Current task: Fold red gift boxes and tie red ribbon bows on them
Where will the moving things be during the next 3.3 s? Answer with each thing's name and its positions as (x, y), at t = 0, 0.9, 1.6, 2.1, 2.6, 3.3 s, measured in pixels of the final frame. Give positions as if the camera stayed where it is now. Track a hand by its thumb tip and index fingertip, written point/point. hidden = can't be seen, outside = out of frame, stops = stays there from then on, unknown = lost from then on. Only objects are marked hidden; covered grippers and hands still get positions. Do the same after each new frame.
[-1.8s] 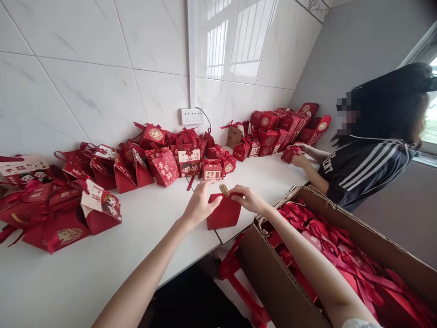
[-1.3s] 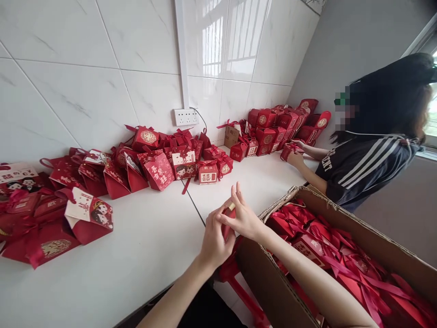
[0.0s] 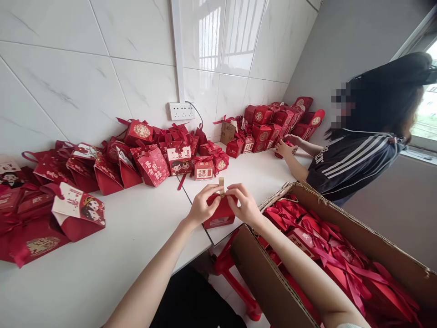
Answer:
red gift box with gold tab: (219, 210) (220, 211) (221, 212) (214, 207) (192, 228) (216, 221)
left hand: (218, 195)/(225, 189) (218, 195)/(224, 187) (220, 196)/(223, 196) (203, 216)/(191, 196) (167, 256)/(168, 216) (151, 278)/(146, 239)
right hand: (230, 195)/(225, 195) (227, 195)/(224, 195) (228, 196)/(226, 201) (231, 187)/(229, 192) (225, 200)/(224, 200) (219, 209)/(211, 216)

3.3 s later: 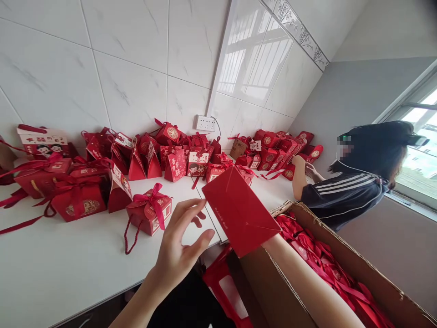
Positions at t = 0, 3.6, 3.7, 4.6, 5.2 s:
red gift box with ribbon bow and cord handles: (150, 212) (150, 212) (150, 212) (171, 225) (178, 225)
right hand: (245, 200)/(234, 207) (177, 224)/(179, 203) (162, 220)/(167, 193) (186, 206)/(192, 213) (190, 207)/(194, 220)

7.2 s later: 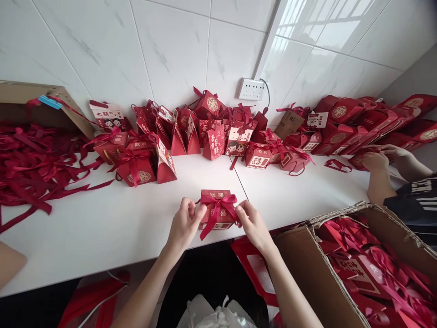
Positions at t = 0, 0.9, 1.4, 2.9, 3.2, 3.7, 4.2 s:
red gift box with ribbon bow and cord handles: (216, 210) (211, 222) (210, 209) (206, 208) (209, 212) (212, 212) (209, 208)
left hand: (205, 206)/(195, 215) (176, 140)/(184, 150) (192, 168)/(188, 185) (202, 198)/(203, 201) (209, 202)/(213, 197) (189, 172)/(190, 179) (153, 161)/(153, 168)
right hand: (233, 205)/(237, 216) (277, 135)/(251, 155) (239, 179)/(241, 198) (240, 185)/(244, 194) (272, 170)/(265, 177) (280, 171)/(269, 175) (285, 173)/(270, 182)

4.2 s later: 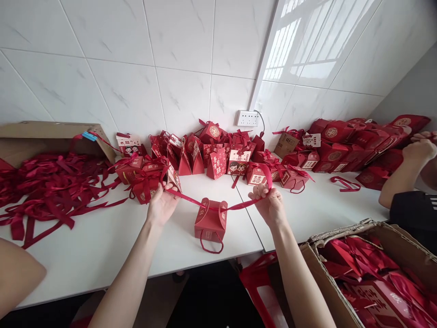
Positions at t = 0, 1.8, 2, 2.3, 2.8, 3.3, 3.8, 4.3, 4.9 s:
right hand: (273, 188)/(265, 197) (214, 189)/(209, 193) (212, 187)/(218, 185) (221, 187)/(216, 178) (245, 182)/(250, 178) (238, 210)/(238, 217) (225, 215)/(233, 220) (228, 217)/(235, 225) (210, 212)/(208, 215)

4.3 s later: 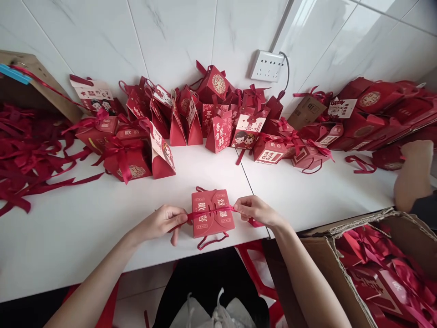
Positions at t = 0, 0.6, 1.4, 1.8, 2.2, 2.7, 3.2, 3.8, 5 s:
red gift box with ribbon bow and cord handles: (212, 212) (212, 218) (211, 219) (208, 220) (209, 220) (212, 223) (212, 222) (214, 221) (214, 219)
left hand: (189, 215)/(184, 229) (194, 207)/(197, 212) (209, 191)/(208, 191) (204, 209)/(207, 212) (211, 204)/(211, 207) (212, 203)/(210, 206) (213, 203)/(210, 206) (198, 213)/(195, 219) (199, 212)/(185, 222)
right hand: (233, 206)/(240, 213) (212, 205)/(207, 207) (213, 207)/(224, 205) (216, 208)/(222, 211) (219, 204)/(219, 210) (222, 201)/(218, 206) (220, 213)/(217, 211) (243, 221)/(230, 221) (234, 212)/(237, 218)

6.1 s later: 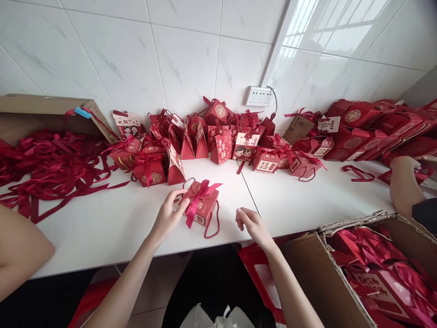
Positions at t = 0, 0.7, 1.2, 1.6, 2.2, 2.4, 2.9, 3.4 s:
red gift box with ribbon bow and cord handles: (201, 203) (212, 209) (211, 213) stops
left hand: (187, 197)/(186, 192) (200, 203)/(204, 197) (205, 194)/(211, 195) (214, 204)/(211, 206) (214, 204)/(217, 207) (215, 205)/(218, 207) (209, 203)/(212, 194) (201, 201)/(196, 208)
right hand: (236, 209)/(237, 228) (192, 222)/(184, 229) (213, 236)/(210, 251) (217, 238)/(223, 255) (223, 220)/(226, 236) (224, 226)/(230, 243) (241, 204)/(242, 222) (225, 194)/(233, 206)

